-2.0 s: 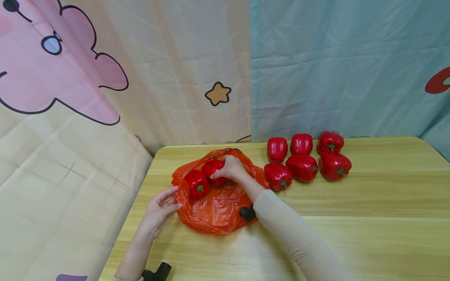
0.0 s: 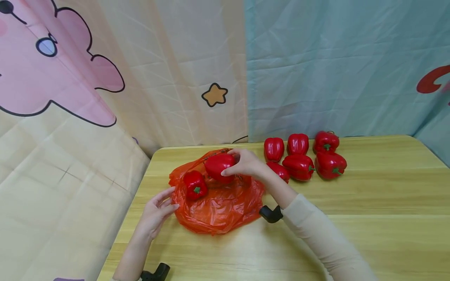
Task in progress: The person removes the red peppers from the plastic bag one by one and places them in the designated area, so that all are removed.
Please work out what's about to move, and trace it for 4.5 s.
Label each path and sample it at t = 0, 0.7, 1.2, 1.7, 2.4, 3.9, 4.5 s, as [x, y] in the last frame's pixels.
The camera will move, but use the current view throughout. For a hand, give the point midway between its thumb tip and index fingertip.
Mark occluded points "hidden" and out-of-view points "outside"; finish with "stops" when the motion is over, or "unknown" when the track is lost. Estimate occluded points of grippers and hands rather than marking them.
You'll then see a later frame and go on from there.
red bell pepper: [220, 167] [237, 162] [254, 165] [270, 173] [284, 191] [289, 203] [289, 197]
right hand: [224, 164] [243, 160] [263, 165] [282, 175] [296, 191] [301, 199] [301, 192]

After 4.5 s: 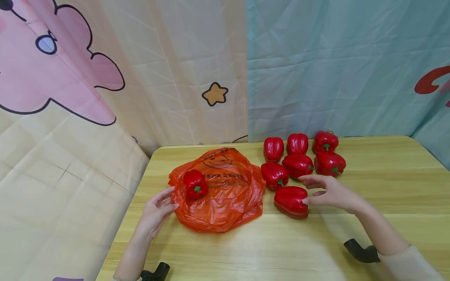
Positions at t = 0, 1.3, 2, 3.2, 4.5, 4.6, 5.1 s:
right hand: [301, 191] [234, 165] [212, 170] [193, 180] [200, 186] [201, 186] [206, 184]

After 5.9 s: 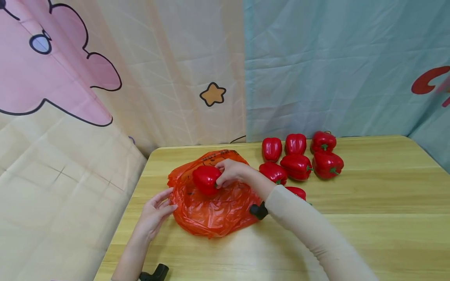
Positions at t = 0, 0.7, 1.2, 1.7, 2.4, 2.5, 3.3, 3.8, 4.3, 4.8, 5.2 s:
red bell pepper: [207, 180] [212, 174] [222, 167] [237, 166] [256, 163] [258, 162] [279, 161] [295, 166] [308, 172] [318, 180] [321, 189]
right hand: [212, 181] [218, 175] [228, 169] [243, 169] [263, 166] [265, 166] [287, 164] [303, 170] [316, 177] [326, 184] [328, 193]

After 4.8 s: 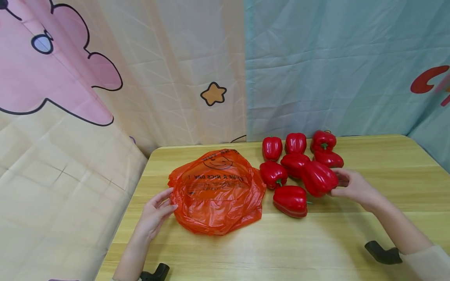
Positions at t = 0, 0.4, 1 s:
red bell pepper: [319, 179] [321, 188] hidden
right hand: [327, 183] [329, 192] unknown

